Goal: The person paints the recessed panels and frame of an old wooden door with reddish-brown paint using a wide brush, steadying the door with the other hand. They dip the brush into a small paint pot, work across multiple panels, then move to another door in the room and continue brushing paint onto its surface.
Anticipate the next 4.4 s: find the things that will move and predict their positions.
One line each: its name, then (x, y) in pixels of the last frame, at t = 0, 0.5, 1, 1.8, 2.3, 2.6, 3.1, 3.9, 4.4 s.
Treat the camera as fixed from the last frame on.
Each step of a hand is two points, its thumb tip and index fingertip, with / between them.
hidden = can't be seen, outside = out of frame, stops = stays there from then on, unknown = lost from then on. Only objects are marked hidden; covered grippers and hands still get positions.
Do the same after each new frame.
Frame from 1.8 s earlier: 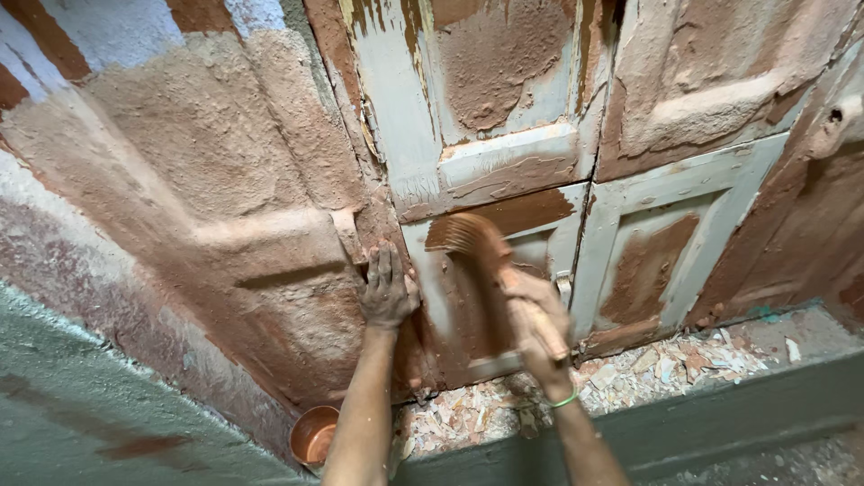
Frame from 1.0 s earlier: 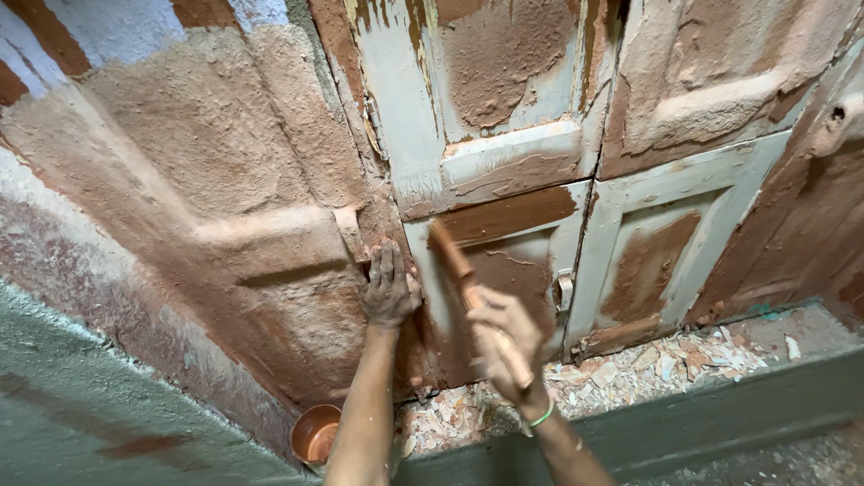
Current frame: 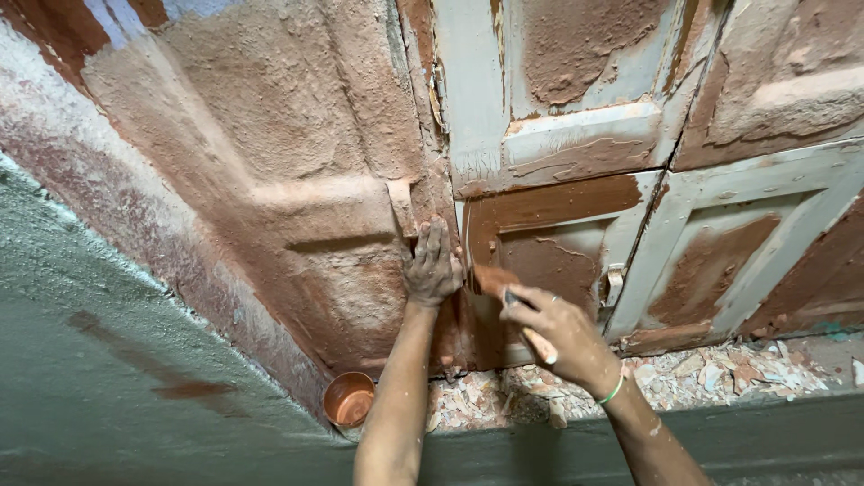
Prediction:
wide paintbrush with wooden handle: (506, 292) (493, 338) (505, 277) (504, 298) (501, 355) (505, 324) (499, 313) (506, 277) (505, 326)
right hand: (520, 328)/(501, 315) (502, 372)/(492, 360) (515, 329)/(509, 314) (507, 335)/(498, 323) (521, 391)/(497, 375) (517, 365)/(499, 344) (508, 344)/(499, 340) (514, 325)/(509, 314) (524, 366)/(496, 343)

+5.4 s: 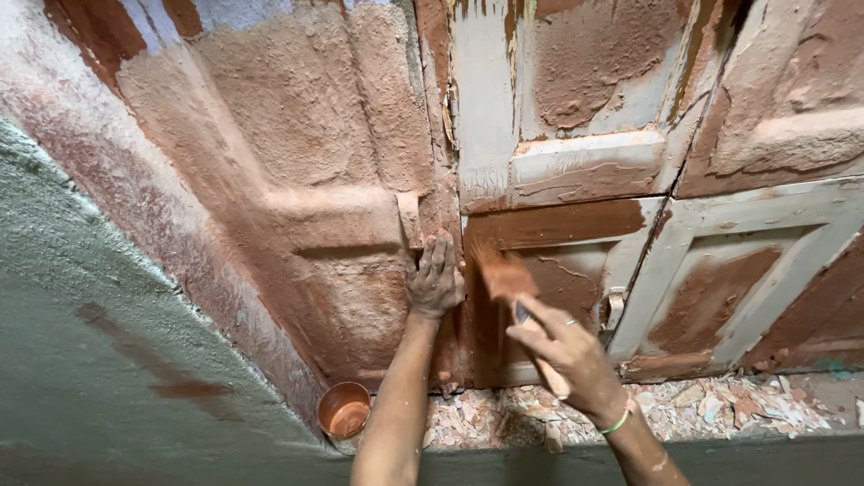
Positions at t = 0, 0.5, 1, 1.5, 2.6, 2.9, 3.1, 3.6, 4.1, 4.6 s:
wide paintbrush with wooden handle: (517, 300) (498, 368) (532, 276) (536, 242) (511, 276) (522, 167) (532, 116) (505, 241) (501, 296) (543, 162)
left hand: (461, 268)/(449, 236) (454, 264)/(446, 228) (452, 260)/(442, 220) (441, 210)/(422, 160) (434, 192)/(422, 155) (427, 197)/(421, 158) stops
right hand: (526, 347)/(509, 332) (529, 407)/(499, 388) (547, 319)/(532, 305) (543, 282)/(531, 258) (535, 311)/(510, 295) (529, 211)/(505, 195) (555, 172)/(541, 157) (534, 278)/(503, 266) (519, 322)/(508, 321) (561, 222)/(546, 203)

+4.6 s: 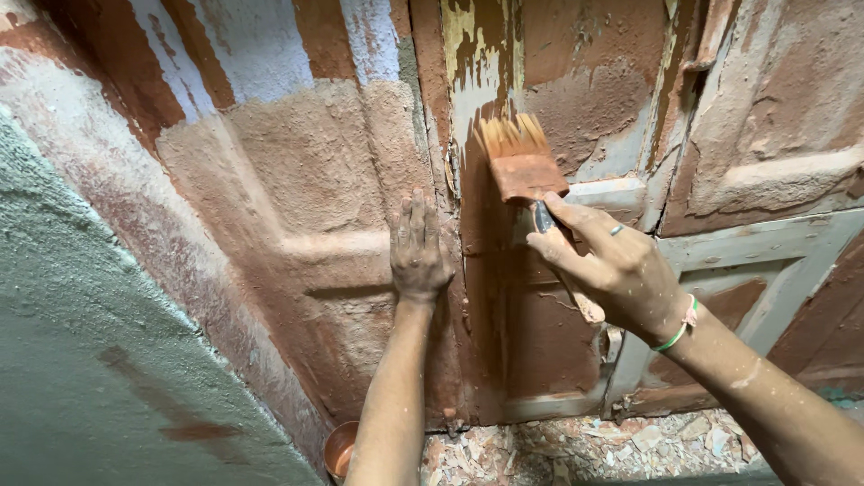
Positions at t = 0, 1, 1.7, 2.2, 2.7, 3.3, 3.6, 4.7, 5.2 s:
wide paintbrush with wooden handle: (537, 204) (679, 263) (678, 260) (519, 286) (567, 268) (663, 275) (525, 280) (635, 335) (518, 353)
left hand: (430, 243)/(424, 204) (415, 242)/(403, 206) (413, 240)/(403, 210) (410, 241)/(404, 209) (410, 243)/(405, 210) (419, 237)/(407, 209) stops
right hand: (557, 260)/(543, 242) (669, 279)/(670, 268) (671, 282)/(670, 274) (536, 318)/(526, 310) (549, 288)/(553, 273) (642, 295)/(651, 287) (524, 317)/(527, 305) (617, 357)/(618, 352) (520, 381)/(515, 377)

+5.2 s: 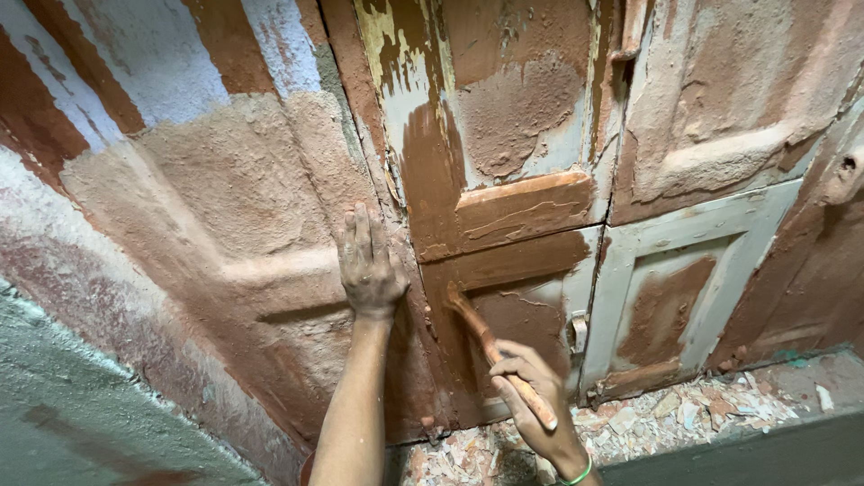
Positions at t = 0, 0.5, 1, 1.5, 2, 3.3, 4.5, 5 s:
wide paintbrush with wooden handle: (493, 351) (497, 425) (488, 238) (484, 348) (475, 127) (476, 319) (642, 220) (536, 319)
left hand: (380, 251)/(371, 216) (384, 249)/(375, 214) (391, 251)/(379, 215) (391, 250)/(380, 215) (391, 253)/(380, 215) (389, 254)/(379, 218) (376, 257)/(366, 220) (360, 260)/(346, 221)
right hand: (497, 379)/(492, 375) (500, 432)/(490, 430) (501, 300)/(490, 290) (492, 378)/(486, 375) (486, 187)/(478, 169) (500, 336)/(466, 327) (618, 250)/(629, 236) (539, 344)/(531, 338)

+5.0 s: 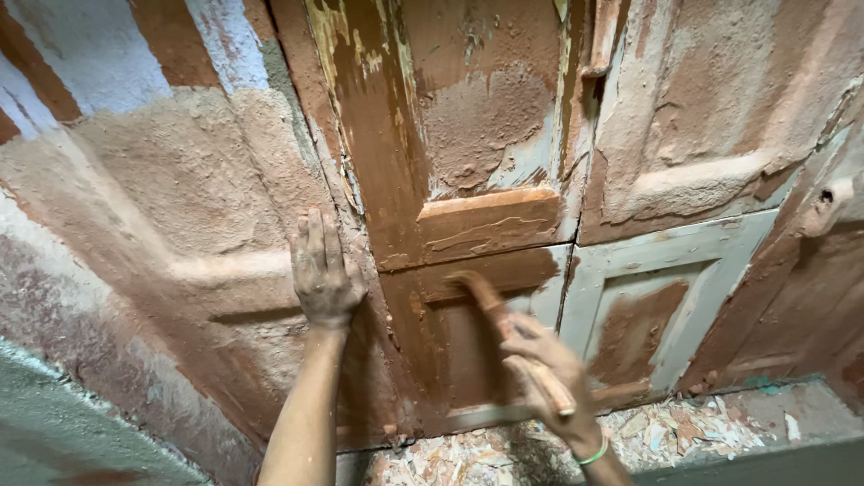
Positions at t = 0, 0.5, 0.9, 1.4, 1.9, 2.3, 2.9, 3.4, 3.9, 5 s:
wide paintbrush with wooden handle: (509, 331) (542, 353) (587, 334) (550, 388) (549, 339) (558, 350) (536, 358) (475, 396) (534, 343) (515, 329)
left hand: (337, 259)/(324, 218) (323, 252)/(304, 215) (305, 252)/(284, 215) (300, 257)/(277, 220) (302, 255)/(281, 217) (310, 255)/(289, 218) (327, 245)/(308, 212) (416, 334)/(400, 294) (425, 347)/(410, 304) (431, 354)/(415, 311)
right hand: (510, 356)/(502, 350) (543, 385)/(542, 373) (585, 367)/(587, 353) (547, 401)/(547, 397) (547, 366)/(547, 349) (568, 382)/(569, 360) (540, 377)/(538, 359) (493, 389)/(486, 388) (537, 353)/(535, 341) (509, 381)/(504, 358)

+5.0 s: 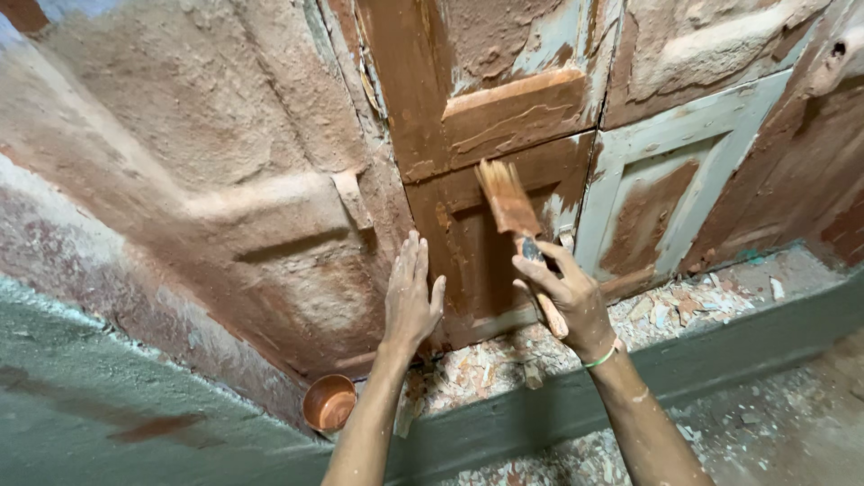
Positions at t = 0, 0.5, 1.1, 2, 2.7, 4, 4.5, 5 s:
wide paintbrush with wooden handle: (524, 238) (501, 318) (477, 373) (554, 311) (561, 354) (554, 293) (579, 236) (562, 336)
left hand: (441, 278)/(420, 239) (442, 272)/(422, 233) (422, 314)/(400, 287) (544, 333)/(557, 318) (501, 276)/(488, 269) (493, 267)/(493, 271) stops
right hand: (523, 287)/(517, 267) (513, 335)/(489, 322) (476, 384)/(473, 373) (562, 345)/(564, 325) (566, 357)/(560, 344) (564, 313)/(556, 293) (602, 267)/(591, 241) (567, 352)/(559, 329)

